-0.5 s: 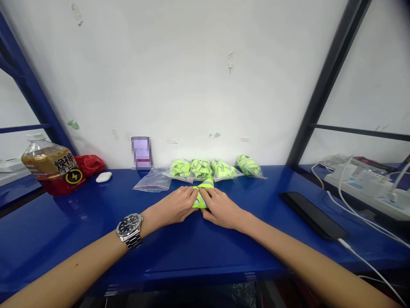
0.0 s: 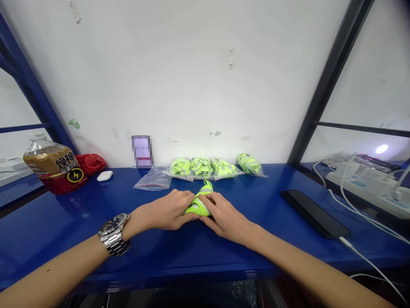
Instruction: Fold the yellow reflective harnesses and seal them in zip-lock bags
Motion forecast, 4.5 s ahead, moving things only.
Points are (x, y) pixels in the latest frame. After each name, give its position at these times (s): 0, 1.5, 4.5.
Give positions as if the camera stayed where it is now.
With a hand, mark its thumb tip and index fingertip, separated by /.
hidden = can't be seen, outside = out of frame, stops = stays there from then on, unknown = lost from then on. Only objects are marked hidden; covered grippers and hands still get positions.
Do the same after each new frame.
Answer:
yellow reflective harness: (201, 201) (192, 196) (200, 170)
left hand: (198, 216)/(195, 208) (192, 201)/(194, 182) (189, 156)/(194, 149)
right hand: (202, 217)/(197, 201) (191, 180)/(191, 184) unknown

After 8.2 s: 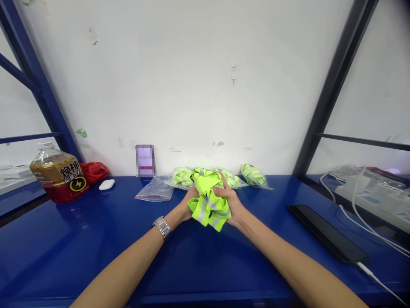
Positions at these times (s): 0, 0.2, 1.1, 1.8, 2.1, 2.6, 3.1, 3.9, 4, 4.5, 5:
yellow reflective harness: (209, 200) (214, 191) (223, 185) (217, 189) (213, 195) (211, 196) (209, 194) (208, 193) (209, 191) (209, 188) (205, 181)
left hand: (213, 189)/(212, 195) (211, 186)/(211, 191) (220, 192)/(217, 193) (216, 195)/(207, 177) (217, 206)/(215, 180) (215, 194)/(210, 182) (207, 184)/(202, 180) (210, 185)/(205, 175) (213, 190)/(205, 175) (215, 191)/(203, 174) (212, 184)/(199, 172)
right hand: (211, 190)/(215, 174) (216, 183)/(222, 171) (220, 179)/(234, 169) (217, 185)/(227, 176) (211, 189)/(220, 177) (208, 186)/(213, 179) (216, 185)/(209, 175) (204, 193)/(212, 175) (210, 189)/(213, 175) (223, 173)/(218, 170) unknown

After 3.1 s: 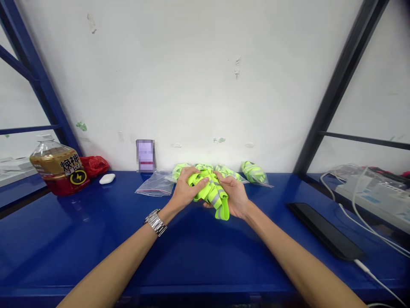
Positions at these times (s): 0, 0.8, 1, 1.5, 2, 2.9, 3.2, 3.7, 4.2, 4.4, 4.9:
yellow reflective harness: (209, 190) (209, 189) (210, 187) (209, 184) (206, 177) (214, 182) (214, 182) (220, 179) (217, 183) (215, 186) (222, 174)
clear zip-lock bag: (155, 185) (155, 185) (155, 185) (155, 185) (155, 185) (155, 185) (155, 185) (155, 185) (164, 191) (170, 191) (171, 196)
left hand: (208, 180)/(202, 176) (211, 181)/(206, 172) (213, 186)/(206, 171) (216, 187)/(204, 170) (213, 180)/(200, 168) (221, 190)/(205, 179) (218, 192)/(206, 176) (164, 179)/(164, 175) (180, 194)/(178, 197) (193, 190)/(188, 194) (210, 185)/(207, 189)
right hand: (217, 181)/(210, 172) (205, 189)/(213, 172) (211, 185)/(214, 171) (224, 169)/(218, 167) unknown

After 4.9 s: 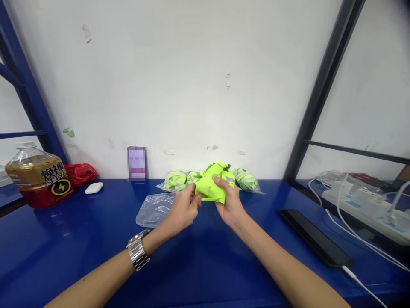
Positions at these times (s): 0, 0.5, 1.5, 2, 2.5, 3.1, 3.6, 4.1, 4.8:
yellow reflective harness: (213, 183) (209, 185) (210, 192) (201, 195) (197, 194) (199, 197) (197, 198) (197, 201) (205, 197)
clear zip-lock bag: (159, 210) (163, 211) (166, 202) (168, 199) (168, 195) (181, 185) (185, 175) (183, 175) (188, 172)
left hand: (201, 194)/(199, 199) (187, 191)/(187, 196) (192, 218)/(188, 186) (196, 214)/(191, 177) (192, 209)/(186, 175) (185, 192)/(187, 195) (186, 192)/(183, 199) (190, 195)/(179, 198) (195, 199)/(191, 199)
right hand: (214, 178)/(215, 173) (208, 181)/(206, 178) (206, 190)/(208, 183) (197, 199)/(199, 186) (190, 206)/(198, 189) (201, 207)/(199, 193) (206, 204)/(196, 199) (208, 205)/(190, 196) (206, 199)/(197, 190)

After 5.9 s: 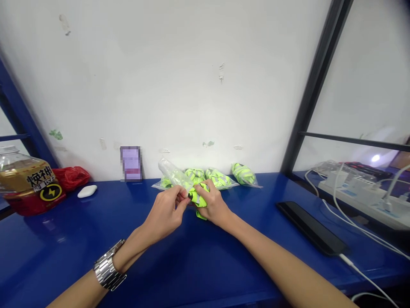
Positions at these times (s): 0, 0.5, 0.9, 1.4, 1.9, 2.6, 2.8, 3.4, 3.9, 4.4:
yellow reflective harness: (199, 197) (198, 198) (202, 193) (193, 193) (194, 187) (194, 197) (194, 197) (195, 198) (195, 199) (192, 200)
clear zip-lock bag: (174, 175) (172, 177) (175, 180) (173, 182) (169, 185) (165, 197) (162, 196) (167, 202) (166, 194) (167, 195)
left hand: (189, 199)/(186, 202) (190, 196)/(186, 197) (195, 202)/(190, 205) (183, 200)/(185, 203) (186, 199)/(185, 204) (190, 206)/(189, 211) (189, 206)/(189, 212) (193, 206)/(193, 213) (186, 208)/(186, 214) (190, 211)/(191, 220)
right hand: (197, 201)/(191, 190) (194, 202)/(191, 189) (200, 183)/(205, 180) (194, 209)/(199, 183) (193, 193)/(199, 181) (195, 192)/(199, 187) (193, 195)/(198, 185) (192, 195)/(200, 191) (203, 196)/(196, 186) (191, 203)/(197, 181)

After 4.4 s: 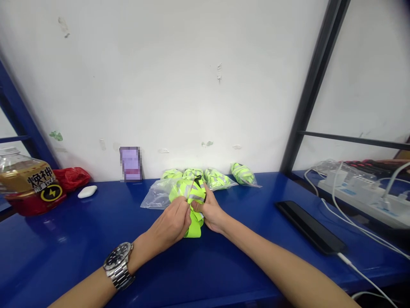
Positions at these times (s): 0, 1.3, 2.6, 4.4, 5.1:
yellow reflective harness: (190, 200) (187, 212) (195, 212) (170, 207) (182, 198)
clear zip-lock bag: (165, 195) (173, 195) (182, 206) (168, 207) (174, 197)
left hand: (188, 211)/(189, 220) (180, 197)/(176, 201) (187, 223)/(189, 183) (200, 230)/(212, 208) (179, 209)/(177, 177)
right hand: (189, 203)/(195, 181) (183, 207)/(186, 191) (192, 193)/(192, 198) unknown

